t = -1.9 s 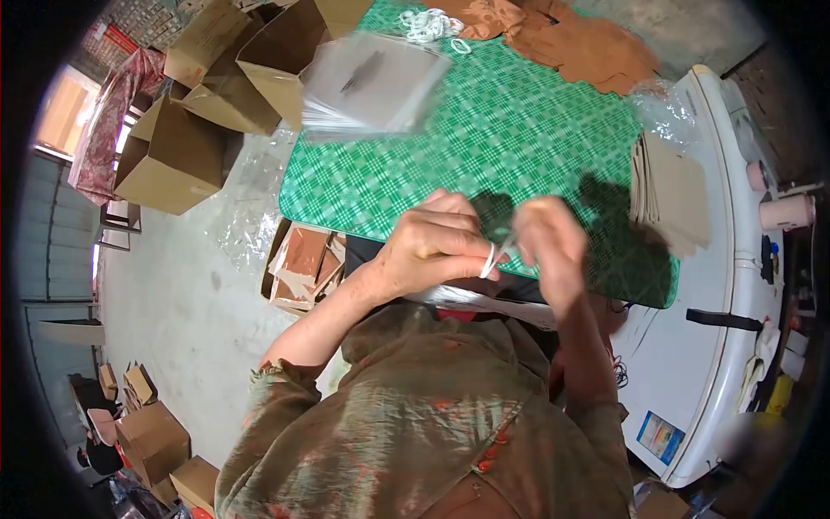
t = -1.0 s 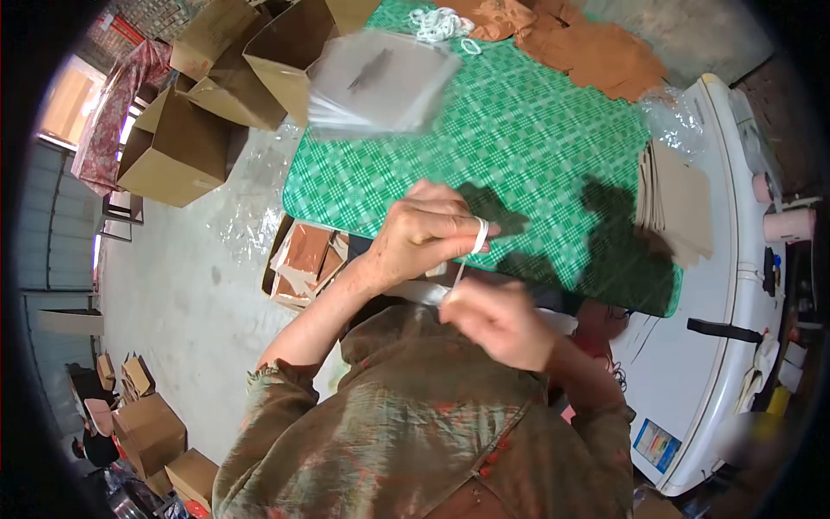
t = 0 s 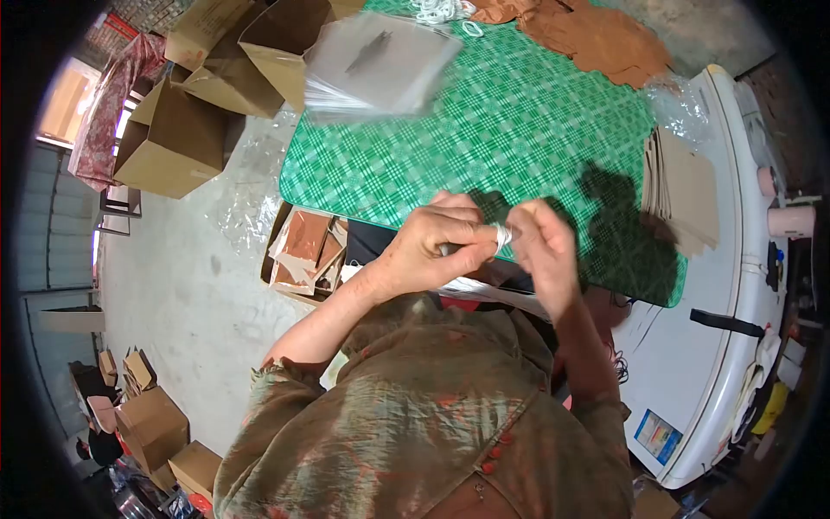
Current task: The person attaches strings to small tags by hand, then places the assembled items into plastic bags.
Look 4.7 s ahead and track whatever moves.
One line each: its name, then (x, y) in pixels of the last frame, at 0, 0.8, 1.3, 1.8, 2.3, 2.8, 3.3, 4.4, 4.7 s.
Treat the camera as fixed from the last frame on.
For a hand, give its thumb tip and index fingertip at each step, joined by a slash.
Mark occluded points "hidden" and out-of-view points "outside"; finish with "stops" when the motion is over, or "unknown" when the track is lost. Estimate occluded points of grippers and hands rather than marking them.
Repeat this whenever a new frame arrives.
white string: (502, 239) (496, 233) (495, 230) (498, 241) (491, 156) hidden hidden hidden hidden
left hand: (487, 255)/(505, 240) (485, 256)/(499, 227) (484, 231)/(496, 225) (485, 254)/(485, 246) (481, 150)/(478, 147) (427, 60)/(432, 57) (403, 265)/(406, 262) (493, 293)/(491, 292) (568, 303)/(575, 287)
right hand: (516, 218)/(509, 221) (496, 244)/(499, 242) (507, 239)/(500, 234) (503, 221)/(503, 236) (495, 241)/(484, 256) (480, 278)/(479, 277) (494, 276)/(495, 272) (496, 278)/(494, 269) (513, 286)/(495, 279)

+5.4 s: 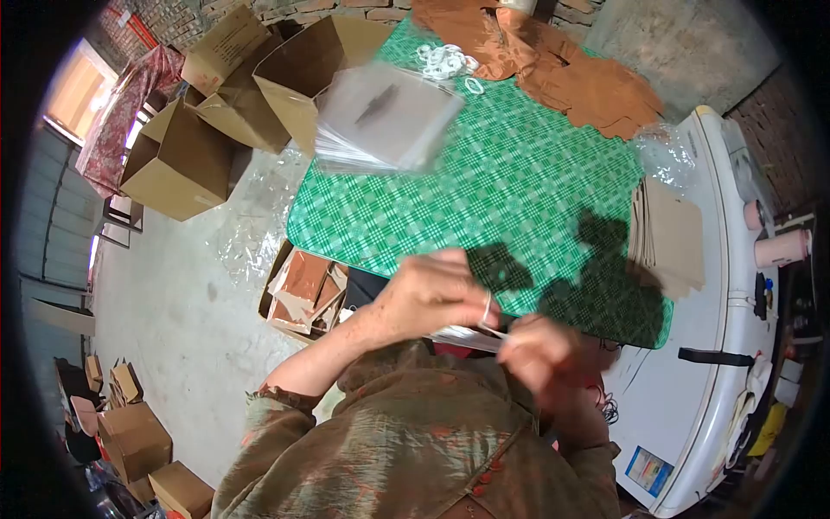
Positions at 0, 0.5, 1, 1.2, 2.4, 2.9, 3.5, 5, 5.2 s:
white string: (486, 315) (497, 330) (471, 300) (491, 330) (482, 298) (484, 308) (474, 264) (479, 282) (489, 282)
left hand: (491, 328)/(497, 313) (496, 358)/(506, 339) (479, 321)/(481, 302) (489, 347)/(494, 325) (481, 310)/(493, 291) (476, 315)/(486, 316) (466, 282)/(480, 249) (466, 272)/(470, 263) (473, 290)/(471, 283)
right hand: (507, 351)/(503, 351) (498, 300)/(495, 302) (473, 358)/(476, 359) (479, 311)/(477, 310) (459, 337)/(453, 341) (492, 301)/(487, 300) (479, 293)/(477, 292) (493, 290)/(489, 284) (502, 276)/(499, 276)

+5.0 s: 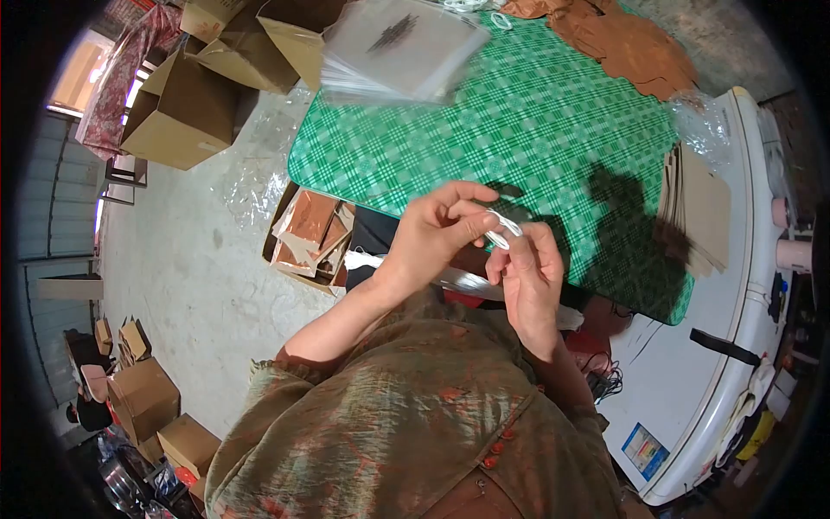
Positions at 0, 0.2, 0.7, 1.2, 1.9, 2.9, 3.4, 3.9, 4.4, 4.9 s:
white string: (502, 230) (513, 231) (518, 235) outside hidden hidden hidden hidden hidden hidden
white string: hidden hidden hidden hidden hidden hidden hidden hidden (484, 269) (498, 259)
left hand: (489, 216)/(493, 206) (494, 238)/(493, 230) (505, 241)/(501, 231) outside outside/(658, 484) (462, 504)/(486, 471) (415, 261)/(413, 256) (444, 259)/(445, 251) (462, 268)/(462, 263) (523, 317)/(531, 305)
right hand: (518, 240)/(514, 232) (529, 225)/(524, 224) (525, 225)/(523, 230) (521, 244)/(521, 238) (441, 310)/(441, 303) (482, 286)/(481, 282) (481, 272)/(484, 270) (493, 280)/(493, 279) (505, 271)/(506, 271) (524, 279)/(520, 271)

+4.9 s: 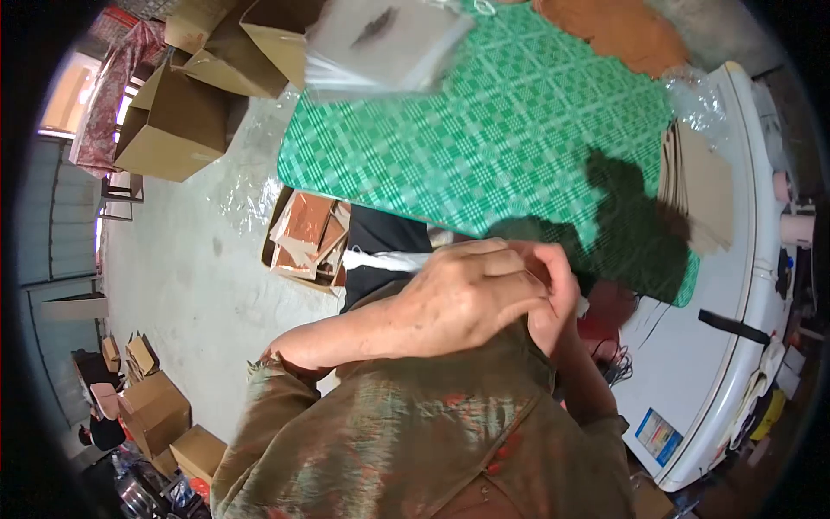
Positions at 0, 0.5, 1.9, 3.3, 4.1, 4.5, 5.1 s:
white string: (496, 248) (522, 224) (522, 289) (514, 265) (515, 230) (510, 231) (507, 217)
left hand: (525, 307)/(532, 294) (476, 179)/(493, 163) (517, 311)/(537, 287) (504, 275)/(521, 257) (503, 241)/(526, 232) (497, 239)/(519, 238) (483, 216)/(488, 205)
right hand: (524, 266)/(519, 259) (567, 269)/(558, 269) (548, 230)/(539, 232) (537, 243)/(532, 248) (509, 240)/(510, 231) (514, 243)/(505, 229) (530, 224)/(523, 222)

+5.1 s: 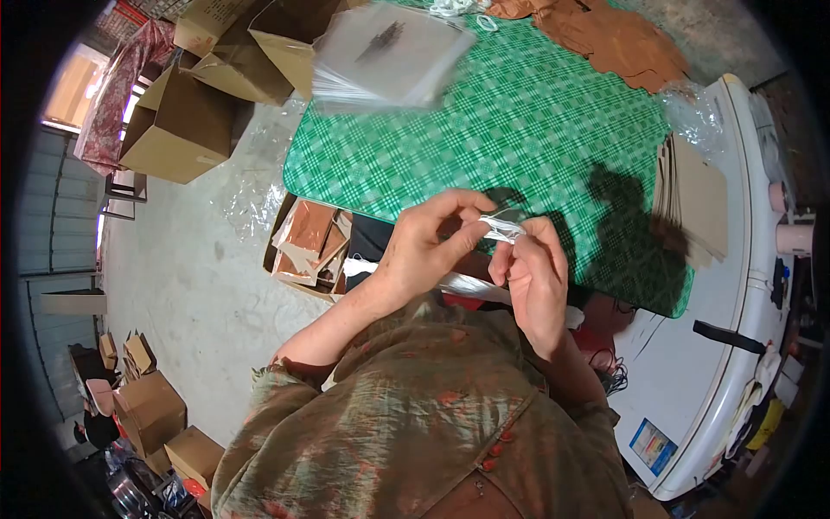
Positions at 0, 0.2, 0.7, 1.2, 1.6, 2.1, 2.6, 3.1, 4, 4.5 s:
white string: (502, 230) (509, 231) (504, 222) (541, 159) (565, 121) (511, 58) (444, 2) hidden hidden hidden
left hand: (479, 229)/(484, 218) (482, 241)/(481, 235) (498, 197)/(495, 197) (524, 160)/(525, 153) (496, 60)/(498, 56) (552, 143)/(550, 131) (451, 10)/outside (411, 253)/(417, 244) (426, 266)/(426, 259) (447, 269)/(444, 260)
right hand: (524, 236)/(517, 234) (522, 228)/(515, 227) (514, 208)/(508, 232) (555, 153)/(543, 178) (556, 146)/(549, 146) (521, 300)/(518, 297) (676, 515)/outside outside (470, 267)/(472, 268) (479, 259)/(479, 261)

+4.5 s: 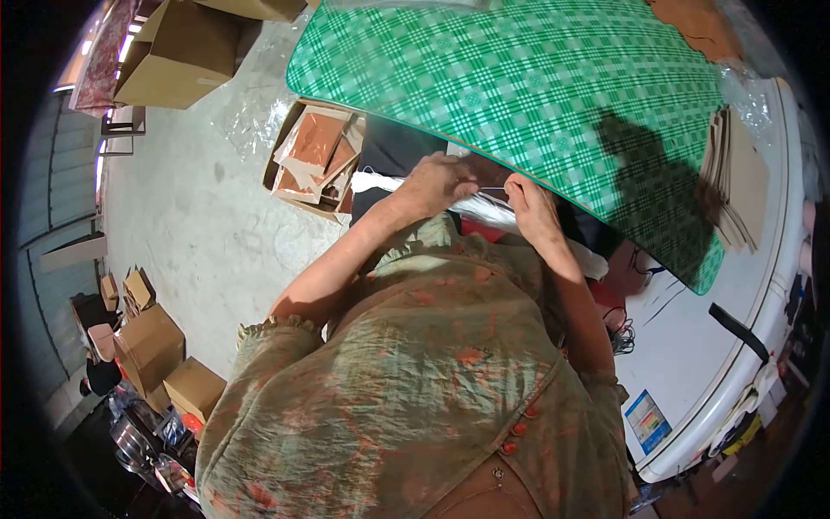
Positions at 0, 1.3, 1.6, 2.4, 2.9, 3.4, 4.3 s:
white string: (492, 189) (602, 153) (595, 166) (580, 195) (575, 190) (545, 159) (549, 176)
left hand: (472, 192)/(469, 181) (628, 27)/(645, 16) (538, 171)/(549, 164) (561, 193)/(573, 183) (569, 188)/(584, 178) (543, 164)/(555, 154) (545, 175)/(554, 162)
right hand: (510, 185)/(508, 188) (593, 199)/(551, 195) (643, 171)/(628, 166) (665, 225)/(643, 245) (541, 173)/(534, 179) (504, 250)/(501, 254) (543, 167)/(537, 167)

